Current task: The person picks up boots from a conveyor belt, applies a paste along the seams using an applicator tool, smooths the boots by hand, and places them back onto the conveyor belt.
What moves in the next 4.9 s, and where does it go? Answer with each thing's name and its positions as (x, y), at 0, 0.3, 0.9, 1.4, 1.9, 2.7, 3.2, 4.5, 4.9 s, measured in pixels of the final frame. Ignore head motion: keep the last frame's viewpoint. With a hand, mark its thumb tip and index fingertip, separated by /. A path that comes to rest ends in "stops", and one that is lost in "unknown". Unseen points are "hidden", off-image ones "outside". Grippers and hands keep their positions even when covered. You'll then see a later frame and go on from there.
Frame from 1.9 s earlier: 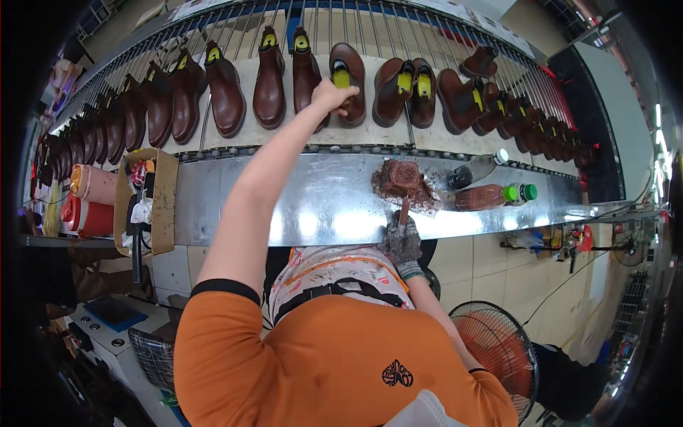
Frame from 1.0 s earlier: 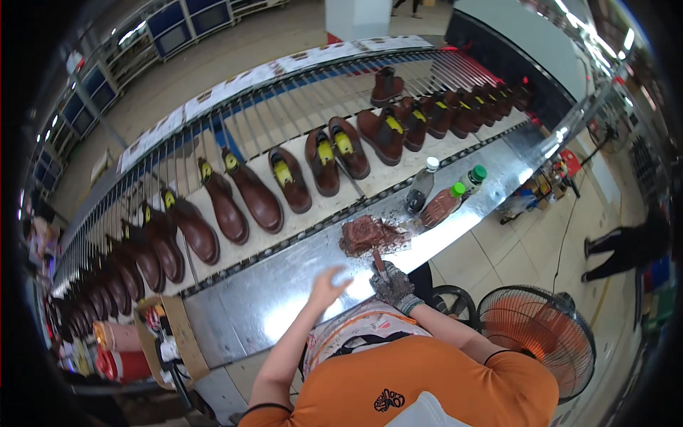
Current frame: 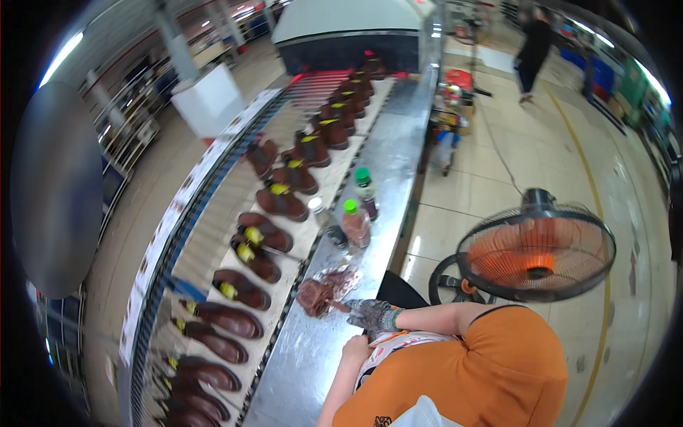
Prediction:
syringe-like paste applicator: (343, 307) (369, 285) (346, 289) stops
green banknote: hidden hidden (356, 355) (356, 355) hidden hidden hidden (310, 383) (313, 380)
left hand: (374, 345)/(369, 340) (389, 328)/(388, 325) (341, 346)/(340, 342) (348, 347)/(345, 343) (352, 349)/(350, 345) (356, 355)/(357, 349) (356, 354)/(356, 352) (302, 376)/(308, 371) (312, 367)/(313, 366)
right hand: (355, 321)/(351, 309) (371, 300)/(369, 292) (357, 307)/(350, 297) stops

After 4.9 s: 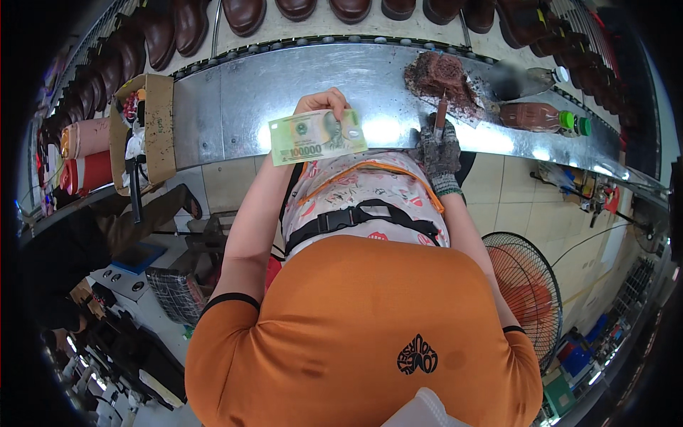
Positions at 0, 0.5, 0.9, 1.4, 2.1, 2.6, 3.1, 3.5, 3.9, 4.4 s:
green banknote: (317, 136) (362, 174) (394, 172) (389, 176) hidden hidden hidden hidden hidden hidden
left hand: (338, 123)/(336, 122) (364, 180)/(370, 178) (388, 191)/(374, 174) (408, 190)/(388, 178) (402, 185)/(395, 179) (409, 183)/(397, 181) (405, 188)/(398, 185) (408, 192)/(396, 186) (393, 180)/(390, 179) (388, 172)/(390, 169)

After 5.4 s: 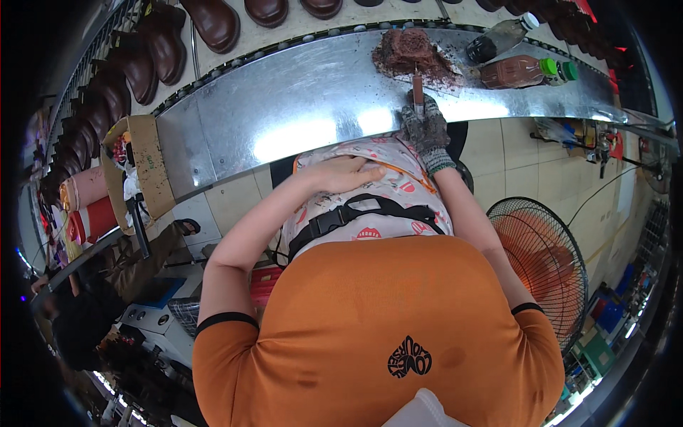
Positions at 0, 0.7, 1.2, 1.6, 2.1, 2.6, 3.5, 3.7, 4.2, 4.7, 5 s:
brown leather ankle boot: (321, 7) (321, 7) (321, 7) (321, 7) (321, 7) outside (301, 83) (302, 85) (305, 85) (299, 81) (104, 164)
syringe-like paste applicator: (417, 91) (420, 90) (420, 91) (421, 98) (429, 105) (430, 105) (414, 93) (413, 97) (407, 92) (421, 98) (415, 92)
left hand: (381, 173)/(361, 162) (221, 361)/(338, 403) outside outside outside outside (321, 93)/(286, 77) (320, 92)/(286, 77) (323, 90)/(288, 75) (324, 80)/(281, 66) (144, 60)/outside
right hand: (404, 110)/(414, 95) (407, 109)/(414, 96) (403, 111)/(413, 99) (409, 117)/(417, 107) (413, 119)/(417, 112) (404, 112)/(405, 102) (401, 112)/(408, 98) (401, 116)/(408, 102) (395, 110)/(405, 99) (406, 113)/(413, 98) (402, 105)/(406, 93)

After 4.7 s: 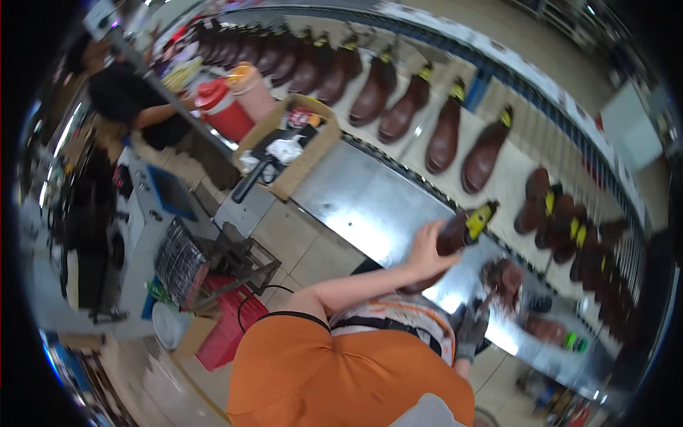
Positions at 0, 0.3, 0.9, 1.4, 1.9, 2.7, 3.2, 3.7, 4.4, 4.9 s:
syringe-like paste applicator: (483, 306) (485, 301) hidden hidden (485, 299) (485, 297) (478, 302) (487, 298) (487, 303) (509, 297)
left hand: (456, 254)/(445, 221) (517, 262)/(551, 239) unknown
right hand: (467, 308)/(478, 303) (470, 302)/(478, 297) (469, 304)/(476, 302) (472, 301)/(479, 300) (470, 303)/(478, 298) (470, 300)/(477, 297) (464, 302)/(476, 298) (476, 305)/(490, 293) (476, 313)/(495, 303) (496, 328)/(507, 303)

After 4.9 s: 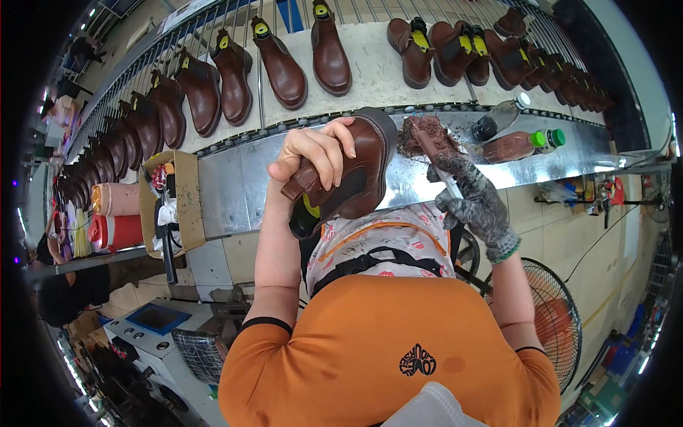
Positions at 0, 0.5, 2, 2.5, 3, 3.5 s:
brown leather ankle boot: (347, 171) (343, 173) (318, 157) (303, 152) stops
syringe-like paste applicator: (435, 158) (412, 162) (376, 148) (368, 164) (377, 177) (381, 181)
left hand: (256, 176)/(323, 185) (251, 180)/(320, 187) (215, 142)/(282, 153) (208, 122)/(252, 127) (208, 116)/(246, 115) (206, 115)/(247, 114)
right hand: (447, 197)/(440, 163) (437, 208)/(418, 176) (406, 182)/(384, 158) (382, 181)/(371, 165) (391, 195)/(378, 178) (391, 196)/(384, 182)

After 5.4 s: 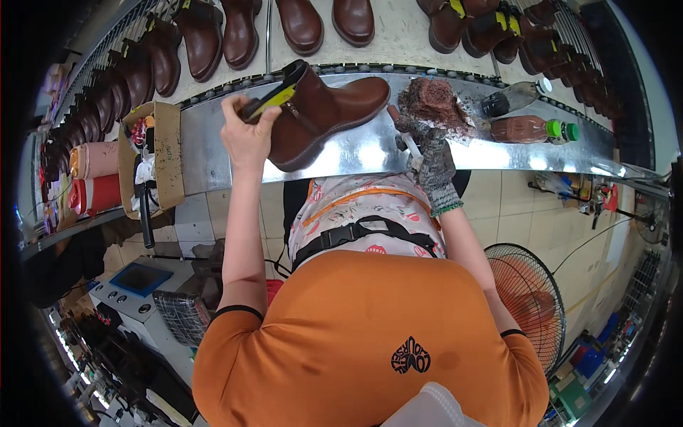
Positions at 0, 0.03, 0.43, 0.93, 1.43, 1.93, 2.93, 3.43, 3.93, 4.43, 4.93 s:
brown leather ankle boot: (316, 112) (316, 113) (331, 126) (337, 128) (346, 126) (345, 118) (367, 36) (418, 4) stops
brown leather ankle boot: (352, 19) (352, 19) (352, 19) (352, 19) (352, 19) (352, 19) (352, 19) (352, 19) outside outside outside
syringe-like paste applicator: (402, 129) (402, 129) (383, 132) (394, 147) (412, 182) (419, 186) (425, 133) (431, 142) (434, 157) (438, 160) (433, 142)
left hand: (278, 102)/(244, 97) (283, 107)/(245, 100) (308, 156)/(280, 135) (327, 176)/(300, 149) (348, 171)/(312, 146) (337, 148)/(318, 136) (366, 46)/(357, 39) (432, 2)/outside (384, 15)/(342, 3) (389, 19)/outside (371, 38)/(344, 25)
right hand: (409, 144)/(403, 127) (410, 145)/(403, 126) (391, 149)/(381, 131) (419, 145)/(403, 147) (421, 202)/(414, 187) (435, 224)/(423, 197) (419, 148)/(424, 141) (414, 155)/(421, 145) (417, 164)/(425, 147) (420, 170)/(430, 147) (419, 153)/(422, 146)

